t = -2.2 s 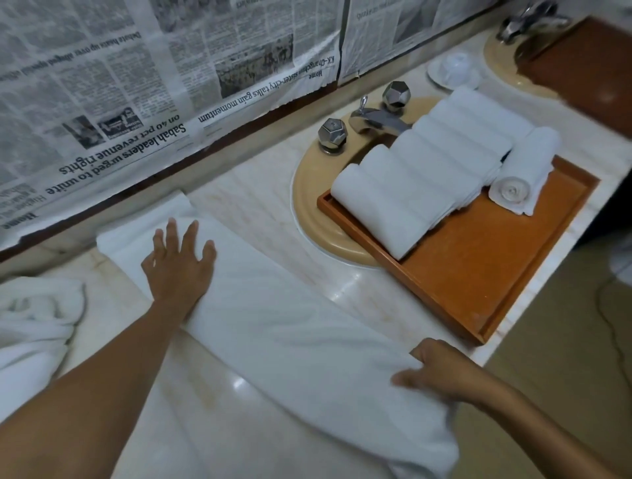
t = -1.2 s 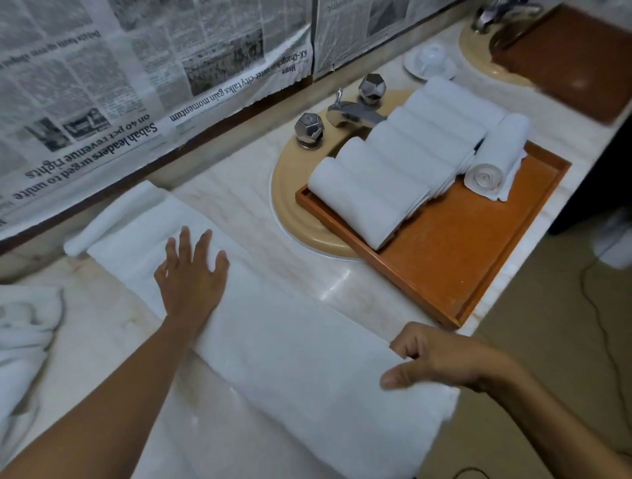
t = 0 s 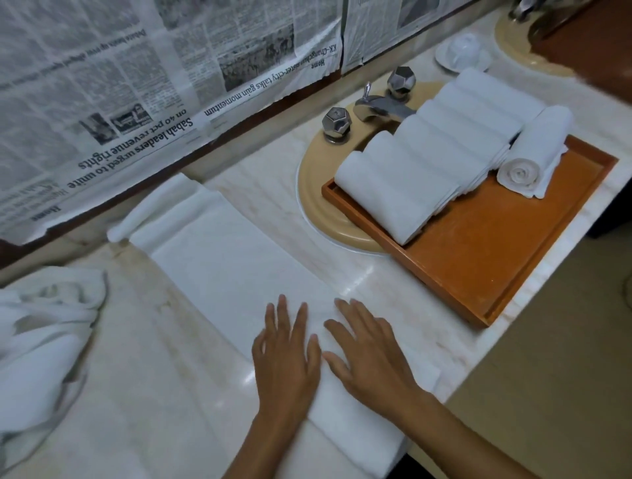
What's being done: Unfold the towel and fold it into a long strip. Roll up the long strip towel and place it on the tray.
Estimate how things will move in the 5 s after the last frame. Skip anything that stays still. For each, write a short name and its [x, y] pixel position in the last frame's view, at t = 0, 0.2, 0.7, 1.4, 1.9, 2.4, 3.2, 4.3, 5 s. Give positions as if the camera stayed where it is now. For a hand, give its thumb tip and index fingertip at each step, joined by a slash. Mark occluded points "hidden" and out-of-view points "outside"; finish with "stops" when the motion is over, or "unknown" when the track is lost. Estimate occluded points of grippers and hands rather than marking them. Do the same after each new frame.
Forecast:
white towel: [272, 306] [269, 310] [255, 313] [264, 331] [268, 342] [265, 337] [265, 338] [258, 331] [260, 343]
left hand: [310, 339]/[302, 310] [295, 350]/[287, 317] [297, 364]/[294, 337] [320, 434]/[305, 401] outside/[278, 464] outside outside/[298, 474] [283, 468]/[285, 460] [289, 472]/[284, 468]
right hand: [329, 351]/[331, 328] [322, 363]/[320, 325] [289, 351]/[288, 313] [315, 399]/[311, 343] [348, 471]/[332, 441] [360, 472]/[336, 444] [380, 410]/[366, 419] [361, 384]/[349, 391] [359, 387]/[355, 383]

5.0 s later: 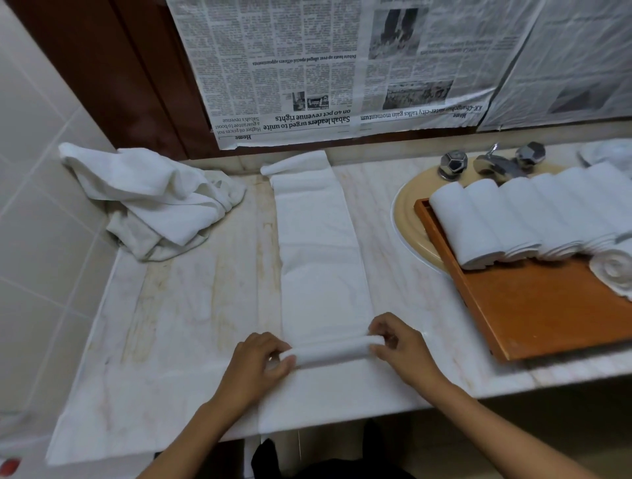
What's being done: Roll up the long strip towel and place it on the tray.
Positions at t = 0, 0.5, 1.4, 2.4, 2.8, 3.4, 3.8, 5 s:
left hand: [295, 357]/[291, 356] [295, 361]/[293, 353] [287, 351]/[295, 343] [288, 363]/[296, 354] [298, 354]/[296, 334] [307, 374]/[311, 342] [313, 358]/[304, 321] [310, 331]/[302, 309]
right hand: [370, 345]/[370, 336] [371, 356]/[364, 343] [366, 349]/[359, 339] [364, 366]/[358, 341] [365, 345]/[358, 324] [362, 337]/[356, 329] [353, 340]/[351, 319] [339, 333]/[335, 306]

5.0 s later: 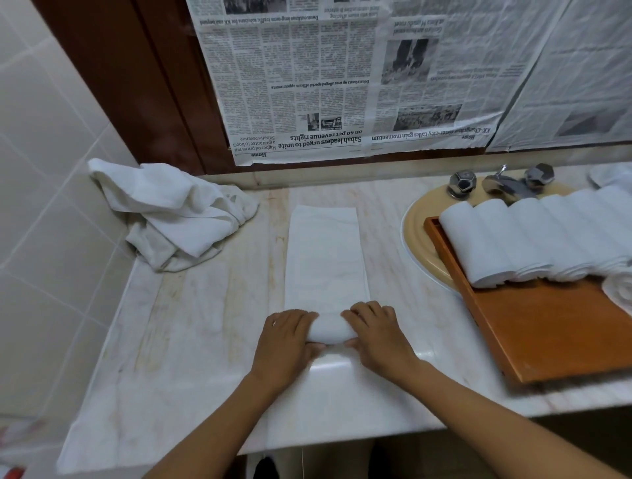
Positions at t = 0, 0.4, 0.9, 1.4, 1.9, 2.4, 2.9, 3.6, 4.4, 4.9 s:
white towel: [327, 286] [323, 298] [323, 295] [325, 304] [326, 295] [329, 333] [325, 329] [329, 336] [327, 323] [378, 291]
left hand: [319, 345]/[312, 323] [322, 323]/[311, 320] [323, 347]/[311, 316] [324, 325]/[314, 311] [325, 342]/[316, 306] [334, 375]/[326, 339] [315, 371]/[318, 343] [334, 357]/[321, 326] [321, 360]/[321, 311] [374, 312]/[365, 289]
right hand: [349, 348]/[345, 320] [349, 327]/[346, 317] [345, 349]/[347, 317] [340, 314]/[354, 305] [337, 352]/[346, 313] [331, 372]/[343, 346] [344, 346]/[346, 327] [320, 362]/[339, 325] [322, 348]/[328, 306] [361, 311]/[385, 311]

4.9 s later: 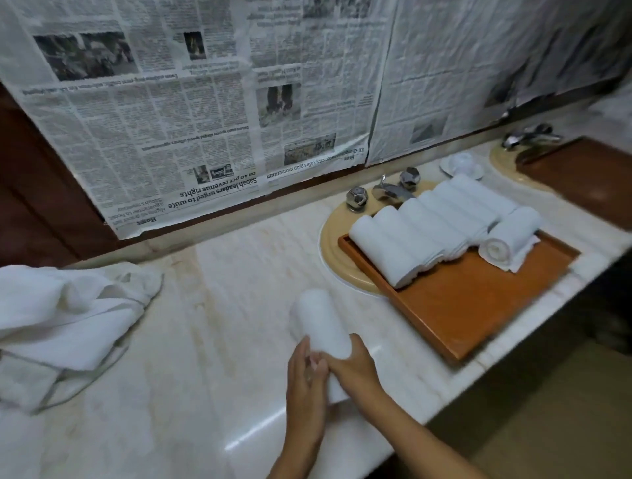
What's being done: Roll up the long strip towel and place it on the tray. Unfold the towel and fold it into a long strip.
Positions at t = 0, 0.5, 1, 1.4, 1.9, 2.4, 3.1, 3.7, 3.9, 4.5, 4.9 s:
white towel: [324, 334] [470, 303] [480, 278] [476, 272] [479, 260] [473, 266] [484, 258] [449, 274] stops
white towel: [59, 316] [59, 316] [59, 316] [59, 316] [59, 316] [59, 316] [59, 316] [59, 316] [59, 316] [38, 311] [41, 332]
left hand: [327, 355]/[310, 331] [506, 332]/[459, 294] [474, 279]/[474, 275] [483, 280]/[452, 271] [469, 284]/[456, 261] [456, 301]/[460, 259] [463, 296]/[458, 255] [163, 395]/[134, 375] [89, 398]/[47, 381] outside [5, 260]/[34, 261]
right hand: [313, 354]/[335, 344] [476, 304]/[474, 314] [519, 240]/[493, 259] [495, 248]/[505, 261] [488, 251]/[512, 257] [512, 234]/[535, 244] [499, 256]/[518, 249] [255, 316]/[248, 307] [169, 338]/[162, 328] [74, 305]/[79, 266] [69, 286]/[49, 267]

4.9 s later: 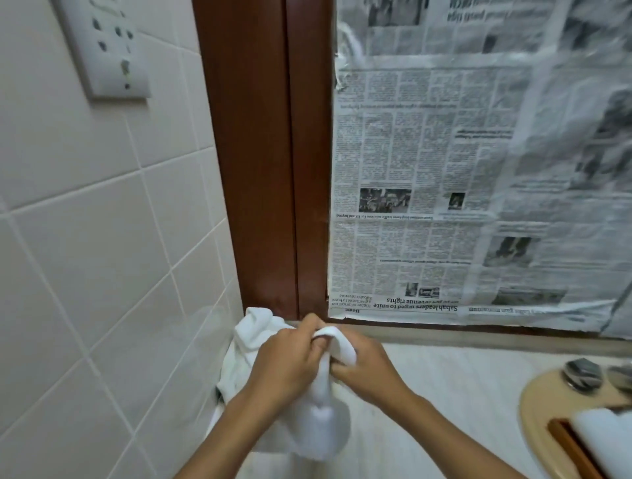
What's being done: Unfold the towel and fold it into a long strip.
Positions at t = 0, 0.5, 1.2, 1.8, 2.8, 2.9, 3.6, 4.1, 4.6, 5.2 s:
white towel: [306, 390] [403, 378] [469, 380] [422, 362] [416, 421] [425, 426] outside outside [421, 457] [409, 426]
left hand: [326, 335]/[323, 335] [455, 320]/[426, 333] [476, 311]/[455, 306] [389, 266]/[394, 255] outside [392, 443]/[373, 448] outside outside outside outside
right hand: [330, 360]/[318, 337] [518, 346]/[515, 343] [535, 289]/[492, 291] [490, 303]/[488, 318] outside [502, 462]/[494, 451] outside outside outside outside

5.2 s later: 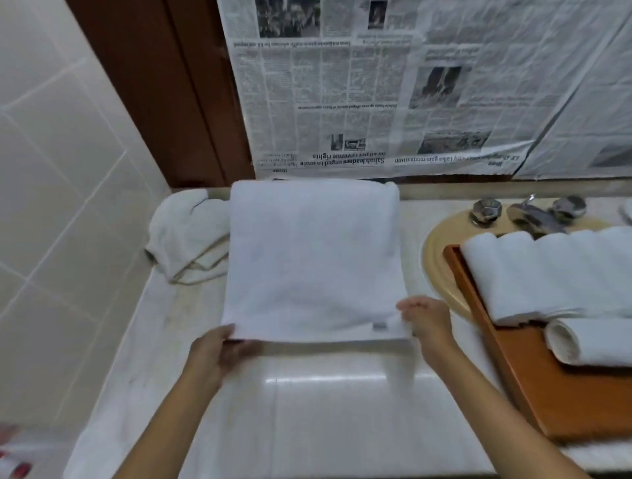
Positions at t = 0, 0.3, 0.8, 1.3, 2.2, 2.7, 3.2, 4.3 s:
white towel: [316, 262] [316, 310] [315, 288] [315, 262] [313, 275] [287, 300] [308, 296] [359, 328]
left hand: [238, 325]/[242, 324] [227, 388]/[230, 396] [276, 320]/[275, 318] [303, 289]/[315, 292] [305, 343]/[297, 346] [248, 286]/[250, 283] [226, 229]/[219, 231] [329, 225]/[323, 226]
right hand: [401, 313]/[394, 304] [400, 382]/[388, 382] [339, 339]/[347, 339] [308, 296]/[313, 292] [287, 343]/[300, 340] [297, 316]/[325, 319] [358, 319]/[397, 311] [417, 326]/[427, 339]

